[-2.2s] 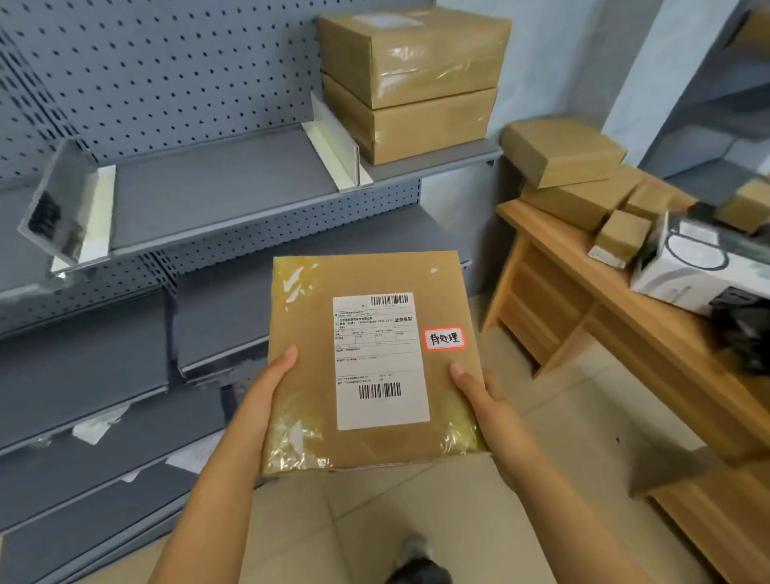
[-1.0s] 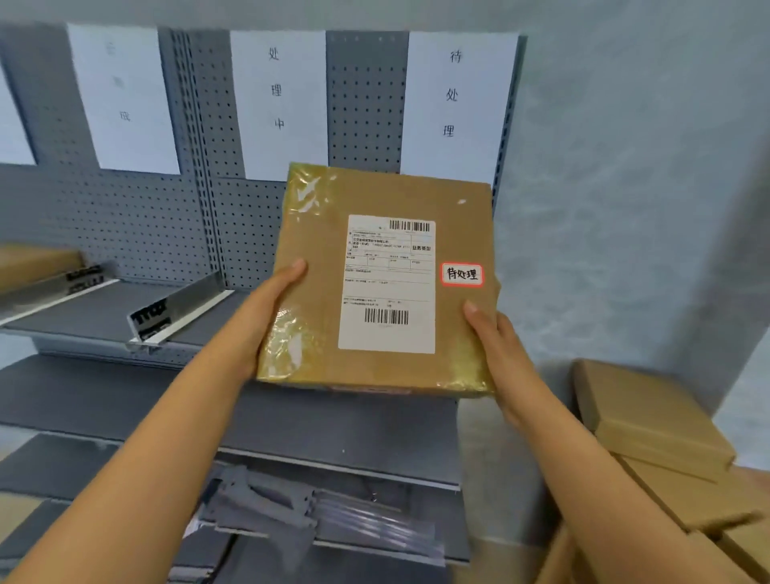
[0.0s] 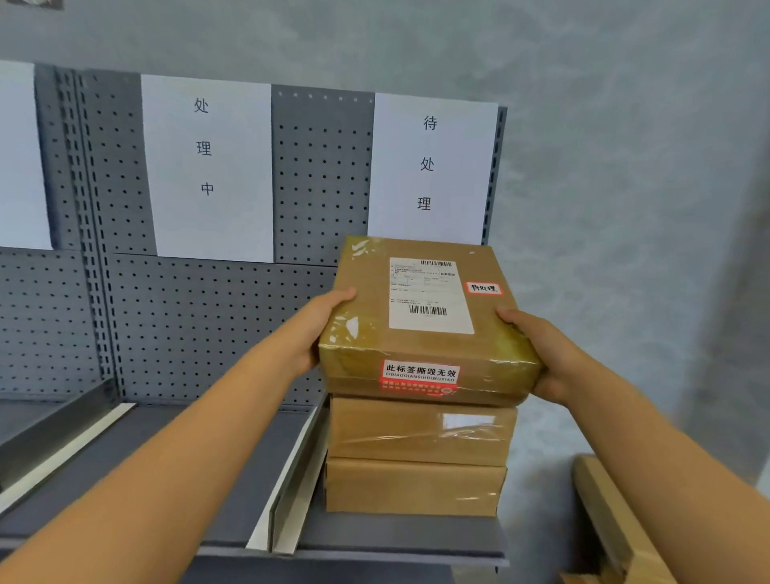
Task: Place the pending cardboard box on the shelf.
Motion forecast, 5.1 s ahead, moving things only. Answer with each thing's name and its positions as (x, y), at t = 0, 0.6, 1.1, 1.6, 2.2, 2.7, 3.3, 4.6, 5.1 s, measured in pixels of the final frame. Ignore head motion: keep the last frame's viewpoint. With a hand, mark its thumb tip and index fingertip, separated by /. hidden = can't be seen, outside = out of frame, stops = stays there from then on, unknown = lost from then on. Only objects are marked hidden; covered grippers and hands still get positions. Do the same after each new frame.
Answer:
glossy taped cardboard box with red seal sticker: (426, 319) (430, 344) (428, 351) (455, 351) hidden hidden hidden hidden hidden
left hand: (359, 292)/(370, 308) (361, 316)/(367, 332) (358, 315)/(353, 338) (286, 294)/(286, 296) outside unknown
right hand: (494, 309)/(480, 318) (487, 326)/(476, 338) (481, 325)/(478, 343) (382, 298)/(371, 281) outside unknown

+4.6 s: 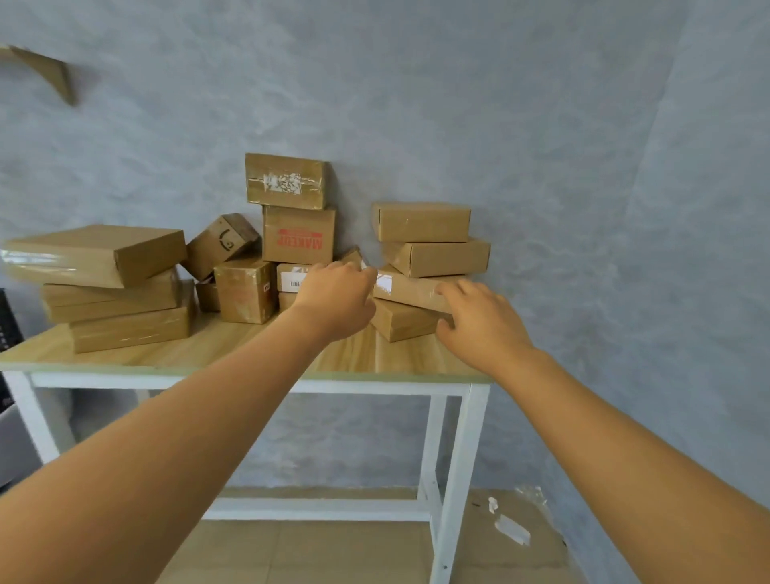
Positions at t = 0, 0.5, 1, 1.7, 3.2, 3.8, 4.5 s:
flat cardboard box with pending (待处理) sticker: (421, 222) (421, 222) (423, 222) (423, 215) (413, 169) (415, 163) (420, 194)
left hand: (368, 288)/(364, 282) (385, 240)/(382, 233) (389, 195)/(372, 194) (401, 202)/(391, 211) (393, 155)/(384, 166) (380, 162)/(379, 169) (386, 176)/(391, 185)
right hand: (445, 315)/(440, 291) (448, 260)/(448, 242) (462, 205)/(478, 203) (458, 210)/(467, 219) (443, 192)/(447, 178) (450, 172)/(447, 186) (455, 175)/(456, 175)

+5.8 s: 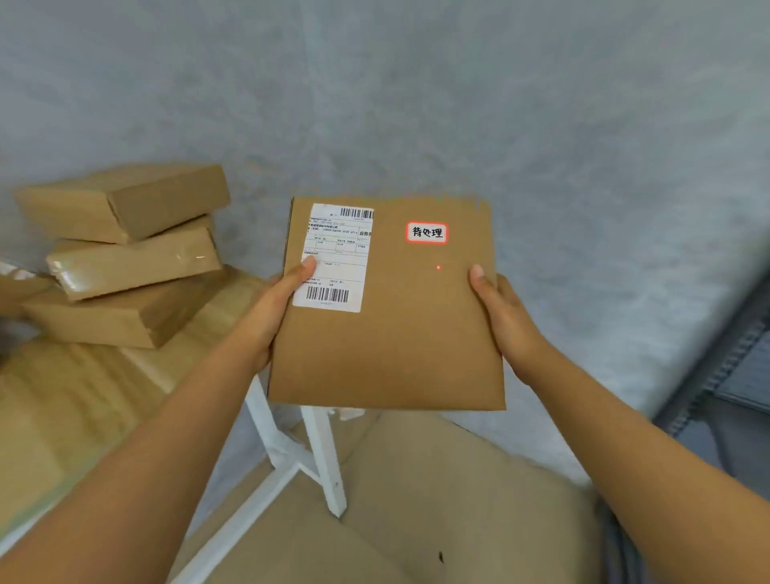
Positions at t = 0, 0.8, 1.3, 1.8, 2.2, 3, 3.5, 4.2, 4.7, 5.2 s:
flat cardboard box with pending (待处理) sticker: (389, 302) outside hidden hidden hidden hidden hidden hidden hidden hidden
left hand: (317, 263)/(336, 273) outside outside unknown
right hand: (473, 264)/(465, 270) outside unknown

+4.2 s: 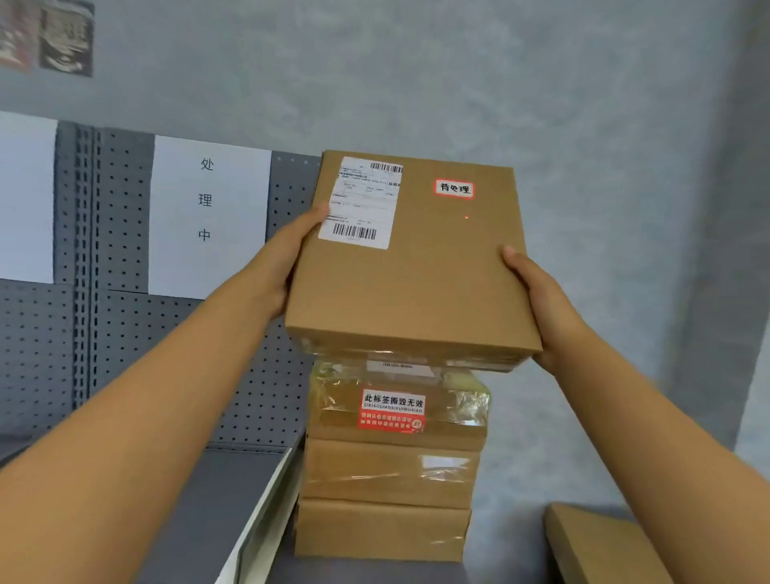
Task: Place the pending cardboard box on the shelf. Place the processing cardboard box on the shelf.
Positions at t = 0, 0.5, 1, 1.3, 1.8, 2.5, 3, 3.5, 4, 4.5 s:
flat cardboard box with pending (待处理) sticker: (415, 259) (424, 316) (409, 337) (410, 338) (420, 345) hidden hidden hidden hidden hidden
left hand: (332, 210)/(351, 224) (353, 272)/(359, 283) (341, 296)/(348, 316) (337, 293)/(341, 318) (278, 286)/(275, 290) outside unknown
right hand: (500, 254)/(474, 263) (477, 295)/(462, 305) (472, 314)/(459, 339) (468, 312)/(458, 335) (346, 284)/(336, 273) outside unknown

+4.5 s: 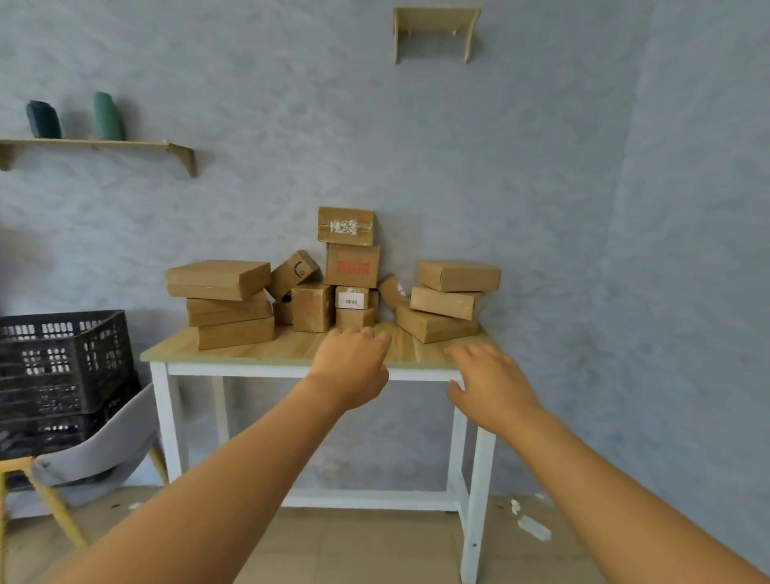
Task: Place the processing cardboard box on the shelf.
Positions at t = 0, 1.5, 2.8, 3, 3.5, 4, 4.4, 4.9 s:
flat cardboard box with processing (处理中) sticker: (457, 276) (460, 275) (449, 216) (438, 217) (441, 235) (446, 235) (449, 225) (438, 238)
left hand: (386, 357)/(384, 340) (441, 262)/(427, 266) (459, 223)/(451, 227) (455, 215)/(439, 224) (430, 225)/(419, 234) (418, 225)/(426, 235) (424, 226)/(419, 237) (416, 229)/(419, 231)
right hand: (451, 377)/(448, 354) (486, 266)/(494, 261) (453, 236)/(476, 221) (444, 249)/(461, 222) (453, 245)/(458, 239) (472, 240)/(465, 247) (460, 234)/(457, 243) (473, 236)/(476, 241)

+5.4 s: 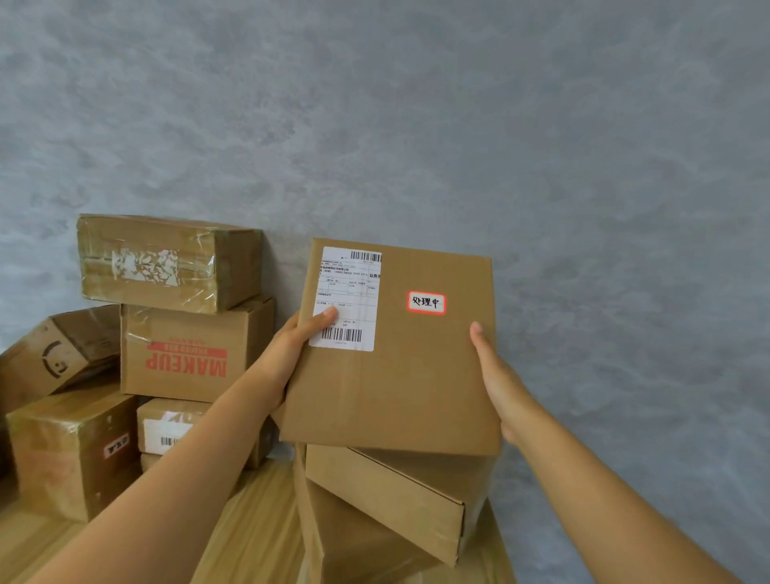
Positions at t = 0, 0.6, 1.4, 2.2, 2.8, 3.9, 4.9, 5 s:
flat cardboard box with processing (处理中) sticker: (396, 347) (385, 369) (364, 418) hidden hidden hidden hidden hidden
left hand: (338, 312)/(346, 311) (323, 339)/(333, 338) (286, 362)/(320, 364) unknown
right hand: (467, 323)/(447, 349) (465, 342)/(453, 369) (458, 437)/(473, 447) unknown

